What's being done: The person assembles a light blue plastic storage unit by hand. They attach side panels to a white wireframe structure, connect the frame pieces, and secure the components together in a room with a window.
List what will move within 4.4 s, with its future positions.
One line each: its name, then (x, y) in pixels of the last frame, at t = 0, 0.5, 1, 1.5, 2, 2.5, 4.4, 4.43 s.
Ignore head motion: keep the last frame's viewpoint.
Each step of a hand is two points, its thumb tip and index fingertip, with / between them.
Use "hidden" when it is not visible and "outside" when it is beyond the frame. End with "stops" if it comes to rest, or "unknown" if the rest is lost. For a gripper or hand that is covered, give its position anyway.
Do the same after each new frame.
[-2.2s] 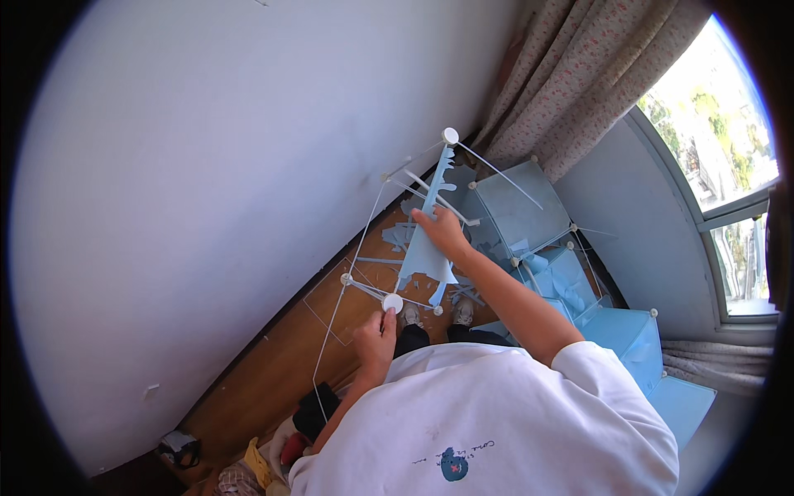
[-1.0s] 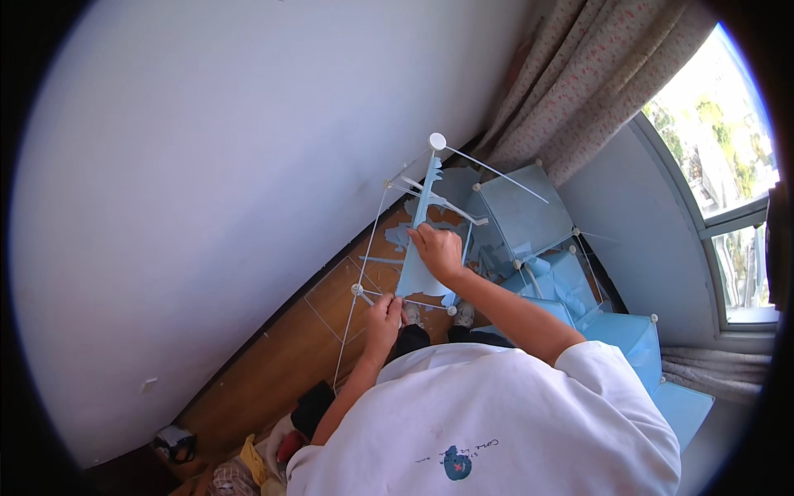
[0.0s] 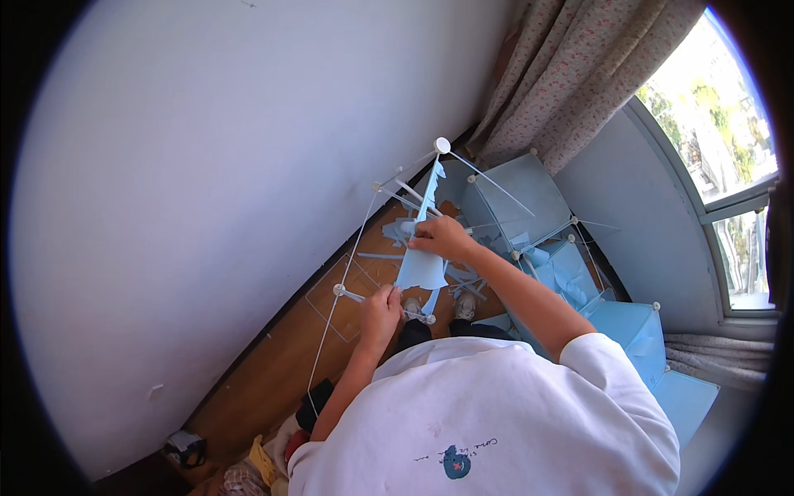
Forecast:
white wire frame with round connectors: (397, 236) (396, 230) (400, 229) (404, 225) (409, 223) (451, 230) (418, 233) (417, 231)
torn light blue plastic panel: (423, 250) (425, 252) (427, 252) (413, 244) (414, 233) (432, 215) (426, 208) (425, 206)
left hand: (399, 289)/(398, 300) (402, 283)/(400, 292) (403, 279)/(402, 291) (398, 262)/(397, 274) (402, 271)/(403, 262) (407, 278)/(413, 274) (401, 271)/(405, 273) (402, 272)/(404, 273)
right hand: (412, 247)/(425, 240) (419, 245)/(428, 241) (413, 248)/(422, 240) (406, 276)/(421, 273) (411, 246)/(406, 237) (417, 255)/(415, 257) (402, 278)/(411, 274) (410, 271)/(419, 268)

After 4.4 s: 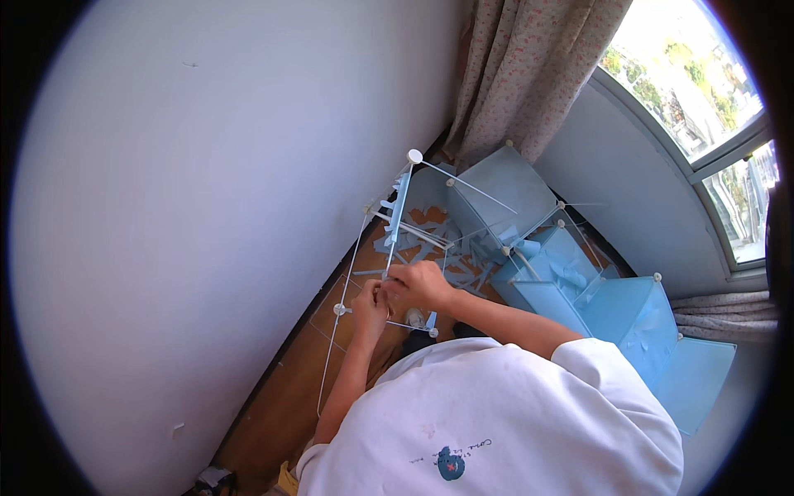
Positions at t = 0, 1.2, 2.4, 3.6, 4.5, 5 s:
torn light blue plastic panel: (396, 221) (395, 262) (395, 267) (410, 284) stops
left hand: (384, 288)/(387, 288) (381, 313)/(384, 312) (390, 303)/(391, 310) (409, 308)/(403, 318) (407, 298)/(407, 304) (409, 294)/(409, 300)
right hand: (390, 286)/(400, 282) (401, 214)/(409, 228) (414, 234)/(421, 236) (414, 261)/(428, 260) (408, 265)/(412, 278) (413, 280)/(426, 278)

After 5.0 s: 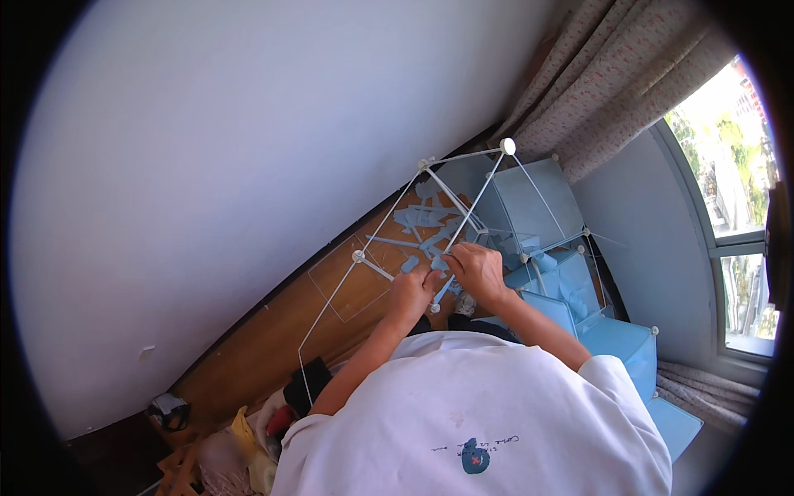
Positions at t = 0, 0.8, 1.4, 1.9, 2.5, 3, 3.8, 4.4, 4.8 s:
white wire frame with round connectors: (434, 223) (449, 215) (450, 216) (438, 197) (446, 171) (463, 164) (434, 160) (476, 133) (522, 134)
torn light blue plastic panel: (440, 262) (438, 255) (433, 258) (499, 262) hidden hidden hidden hidden hidden
left hand: (436, 271)/(433, 278) (436, 263)/(430, 273) (426, 250)/(427, 253) (393, 247)/(396, 248) (303, 280)/(316, 278) (287, 324)/(302, 320) (290, 310)/(305, 307) (332, 264)/(350, 262) (353, 291)/(377, 286)
right hand: (447, 258)/(460, 259) (443, 243)/(445, 250) (436, 256)/(445, 259) (498, 269)/(503, 269) (501, 221)/(518, 227) (537, 185)/(539, 191) (531, 190)/(535, 193) (407, 258)/(409, 249) (405, 219)/(400, 214)

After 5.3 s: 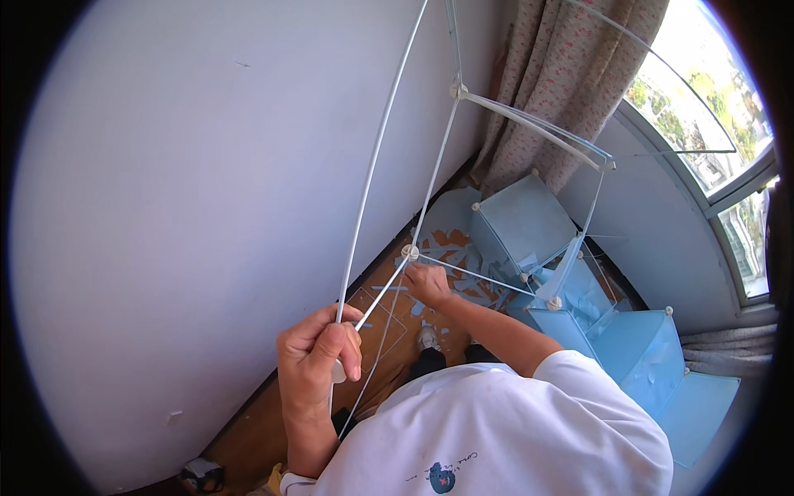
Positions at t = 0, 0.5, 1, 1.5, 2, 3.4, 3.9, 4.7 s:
white wire frame with round connectors: (465, 186) (478, 195) (490, 178) (505, 174) (524, 170) (522, 154) (534, 152) (545, 142)
left hand: (338, 323)/(358, 319) (356, 315)/(374, 313) (362, 316)/(380, 314) (353, 322)/(373, 319) (338, 323)/(350, 320) (338, 339)/(354, 329) (326, 320)/(341, 331) (345, 336)/(351, 370)
right hand: (405, 277)/(414, 278) (410, 281)/(417, 281) (407, 262)/(412, 266) (413, 256)/(408, 263) (405, 262)/(402, 266) (394, 280)/(395, 282) (397, 282)/(394, 288) (386, 281)/(390, 283)

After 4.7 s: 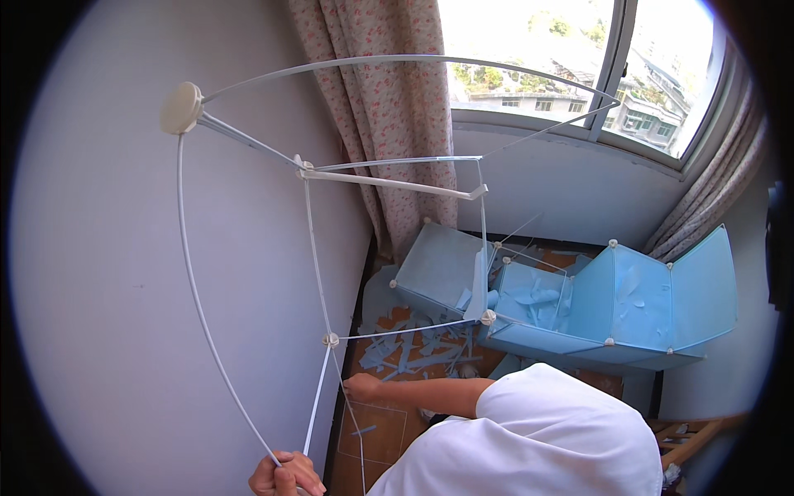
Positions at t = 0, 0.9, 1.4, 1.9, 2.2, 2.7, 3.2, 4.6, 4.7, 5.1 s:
white wire frame with round connectors: (354, 248) (323, 293) (320, 296) (314, 305) (313, 305) (309, 314) (334, 262) (345, 260) (336, 271) (336, 268)
left hand: (277, 461)/(303, 480) (275, 475)/(294, 458) (279, 479)/(298, 461) (279, 483)/(297, 463) (281, 480)/(299, 461) (282, 479)/(297, 461) (276, 488)/(290, 469) (259, 458)/(277, 447) (261, 457)/(280, 445) (254, 445)/(273, 437)
right hand: (345, 391)/(350, 391) (350, 378)/(349, 388) (345, 378)/(346, 384) (341, 380)/(341, 383) (343, 380)/(341, 382) (348, 381)/(344, 379) (341, 385)/(331, 386) (352, 384)/(359, 391) (354, 378)/(359, 388) (356, 379)/(359, 384)

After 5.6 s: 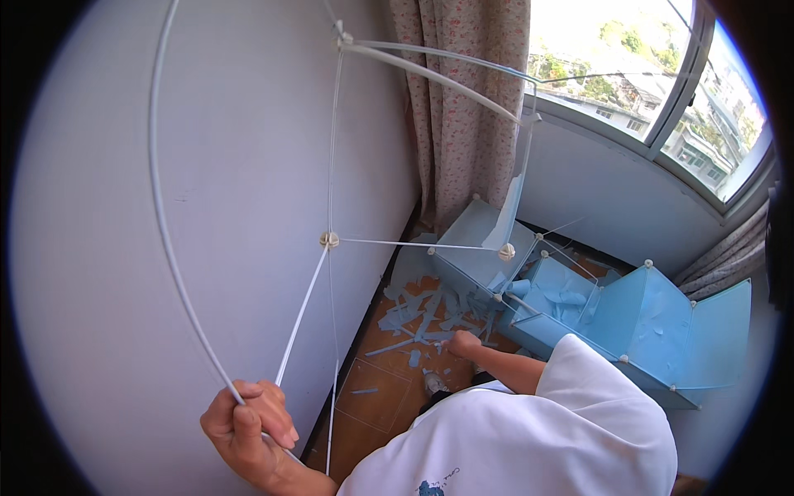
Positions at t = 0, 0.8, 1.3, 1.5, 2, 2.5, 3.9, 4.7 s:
white wire frame with round connectors: (378, 155) (391, 238) (404, 252) (405, 262) (407, 279) (403, 272) (393, 283) (399, 284)
left hand: (236, 411)/(262, 389) (291, 418)/(308, 421) (300, 420)/(310, 413) (303, 420)/(313, 413) (312, 423)/(323, 432) (300, 423)/(313, 424) (303, 432)/(316, 435) (307, 444)/(321, 448)
right hand: (450, 342)/(453, 348) (488, 173)/(490, 172) (485, 184)/(490, 184) (486, 190)/(490, 190) (498, 183)/(500, 186) (484, 217)/(489, 218) (488, 224)/(494, 224) (506, 207)/(509, 209)

